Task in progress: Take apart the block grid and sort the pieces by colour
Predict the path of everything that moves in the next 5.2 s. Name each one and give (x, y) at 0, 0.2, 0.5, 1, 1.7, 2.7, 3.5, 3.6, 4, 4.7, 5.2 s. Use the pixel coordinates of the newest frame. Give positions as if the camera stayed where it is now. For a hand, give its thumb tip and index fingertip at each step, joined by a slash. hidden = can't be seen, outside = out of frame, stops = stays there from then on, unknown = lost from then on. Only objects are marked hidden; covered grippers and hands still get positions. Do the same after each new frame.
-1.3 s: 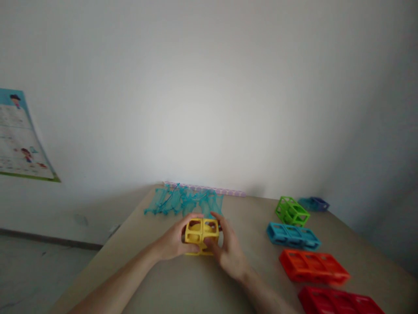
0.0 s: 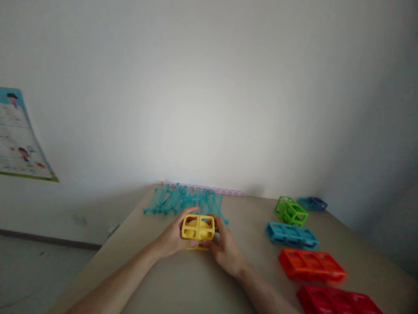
yellow magnetic tile block: (198, 230) (198, 230) (193, 221) (193, 221) (214, 204) (264, 204) stops
straight teal track piece: (216, 205) (216, 205) (216, 205) (216, 205) (216, 205) (216, 205) (216, 205) (216, 205) (223, 203) (233, 202) (237, 202)
straight teal track piece: hidden hidden hidden hidden hidden (213, 206) (213, 206) (213, 206) (214, 207) (220, 207) (222, 208)
left hand: (198, 244)/(197, 210) (198, 243)/(197, 210) (196, 231)/(190, 203) (194, 223)/(187, 199) (189, 218)/(191, 199) (192, 225)/(196, 225) (195, 225)/(197, 226) (193, 224)/(197, 223) (199, 226)/(209, 217) (196, 224)/(205, 207) (196, 227)/(202, 207)
right hand: (207, 242)/(207, 217) (206, 240)/(207, 217) (205, 233)/(207, 214) (204, 233)/(201, 218) (224, 210)/(226, 207) (235, 203)/(236, 200) (224, 213)/(226, 210) (217, 215)/(224, 204) (219, 219)/(218, 213) (226, 213)/(228, 209) (225, 213)/(234, 208)

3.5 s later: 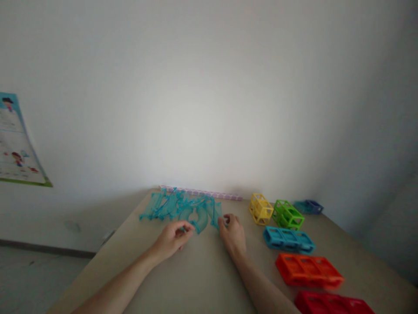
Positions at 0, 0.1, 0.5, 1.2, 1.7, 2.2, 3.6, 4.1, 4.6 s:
straight teal track piece: (217, 213) (217, 213) (219, 208) (229, 207) (233, 207) (235, 206) (190, 221) (189, 223) (186, 228)
straight teal track piece: (211, 210) (211, 210) (212, 211) (217, 212) (220, 213) (228, 208) (185, 225) (179, 235) (180, 238)
left hand: (192, 231)/(194, 232) (190, 230)/(194, 228) (196, 231)/(207, 222) (193, 229)/(202, 212) (193, 232)/(199, 212) (194, 233)/(200, 212) (180, 208)/(180, 201) stops
right hand: (221, 218)/(224, 215) (214, 219)/(221, 208) (216, 224)/(215, 217) (223, 217)/(225, 214) (222, 218)/(231, 212) (237, 214)/(235, 211) (196, 233)/(196, 223) (191, 239)/(192, 226) (187, 246)/(189, 231)

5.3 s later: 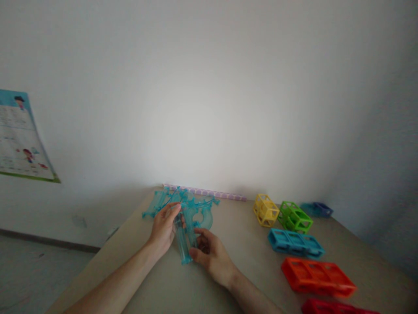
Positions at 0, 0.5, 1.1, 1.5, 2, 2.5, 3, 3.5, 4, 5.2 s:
straight teal track piece: (187, 230) (186, 234) (186, 232) (204, 209) (239, 213) (241, 216) stops
straight teal track piece: (183, 239) (181, 238) (183, 234) (202, 211) (237, 213) (241, 217) stops
curved teal track piece: (207, 218) (207, 218) (207, 218) (207, 218) (207, 218) (207, 218) (199, 229) (197, 230) (205, 225) (197, 237)
curved teal track piece: hidden hidden hidden hidden (189, 220) (189, 220) (190, 227) (194, 225) (189, 239) (195, 240)
left hand: (181, 205)/(180, 206) (180, 204)/(178, 206) (178, 204)/(177, 205) (173, 203)/(179, 196) (173, 206)/(181, 200) (174, 207)/(180, 205) (190, 232)/(198, 221) (196, 219)/(201, 211) (192, 215)/(198, 210) (190, 222)/(189, 217)
right hand: (189, 251)/(192, 233) (186, 252)/(191, 232) (190, 248)/(193, 229) (209, 225)/(209, 216) (237, 222)/(242, 222) (218, 222)/(220, 210) (205, 235)/(200, 224) (204, 231)/(201, 229) (210, 224)/(206, 226) (204, 227)/(202, 234)

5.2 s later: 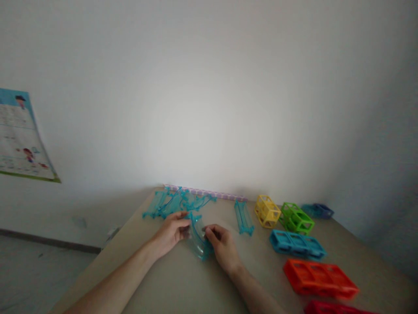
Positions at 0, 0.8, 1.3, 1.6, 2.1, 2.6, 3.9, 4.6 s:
curved teal track piece: (201, 239) (196, 229) (196, 228) (208, 221) (207, 224) (209, 219) (220, 216) (223, 211)
curved teal track piece: (197, 241) (194, 230) (194, 230) (206, 222) (206, 224) (208, 221) (218, 218) (223, 212)
left hand: (192, 223)/(191, 218) (187, 212)/(184, 217) (192, 219)/(190, 220) (192, 214)/(191, 220) (197, 223)/(196, 228) (198, 225)/(197, 227) (200, 231)/(200, 230) (199, 232)/(200, 230)
right hand: (206, 228)/(204, 235) (213, 227)/(204, 230) (207, 231)/(204, 237) (209, 226)/(210, 232) (207, 227)/(209, 234) (207, 228)/(207, 232) (228, 227)/(224, 213) (224, 219)/(224, 222)

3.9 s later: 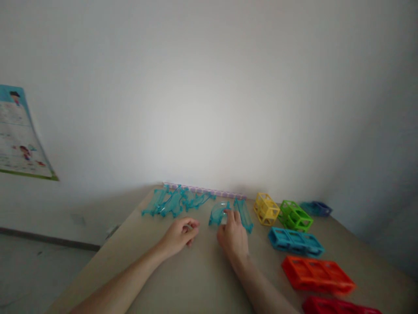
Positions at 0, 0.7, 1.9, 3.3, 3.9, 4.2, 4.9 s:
wavy teal track piece: (176, 202) (176, 202) (176, 202) (203, 199) (199, 200) (195, 201) (195, 199)
wavy teal track piece: (168, 204) (168, 204) (168, 204) (168, 204) (172, 199) (169, 192) (165, 189)
left hand: (199, 229)/(199, 227) (199, 229)/(199, 228) (185, 233)/(194, 231) (184, 211)/(183, 216) (163, 203)/(164, 203) (161, 200)/(163, 203) (169, 198)/(173, 201)
right hand: (227, 224)/(224, 211) (223, 217)/(223, 219) (204, 217)/(202, 198) (206, 216)/(201, 207) (195, 206)/(195, 202) (192, 209)/(192, 206) (187, 208)/(184, 204)

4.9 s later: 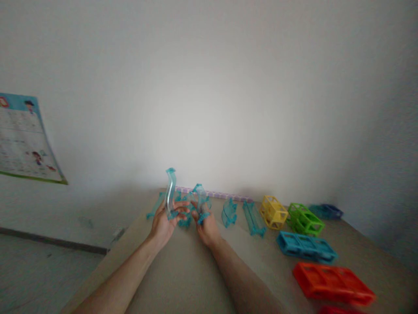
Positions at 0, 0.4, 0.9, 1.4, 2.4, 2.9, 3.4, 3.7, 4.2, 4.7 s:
wavy teal track piece: (201, 202) (203, 204) (220, 216) (205, 211) (193, 231) (187, 236) (188, 235) (186, 227) (214, 200) (216, 203)
wavy teal track piece: (171, 193) (178, 198) (199, 211) (201, 212) (190, 233) (184, 238) (185, 237) (184, 229) (212, 201) (215, 204)
left hand: (175, 201)/(179, 205) (180, 206)/(180, 209) (196, 219)/(201, 221) (199, 221)/(199, 224) (183, 207)/(181, 208) (176, 204)/(176, 209) (178, 203)/(177, 209) (172, 203)/(171, 208) (188, 210)/(188, 201) (203, 228)/(206, 222)
right hand: (193, 212)/(190, 208) (196, 213)/(196, 214) (213, 229)/(212, 230) (211, 231)/(204, 227) (197, 240)/(200, 240) (226, 215)/(222, 206) (230, 215)/(227, 209) (194, 248)/(193, 220) (210, 219)/(213, 208) (211, 218)/(214, 212)

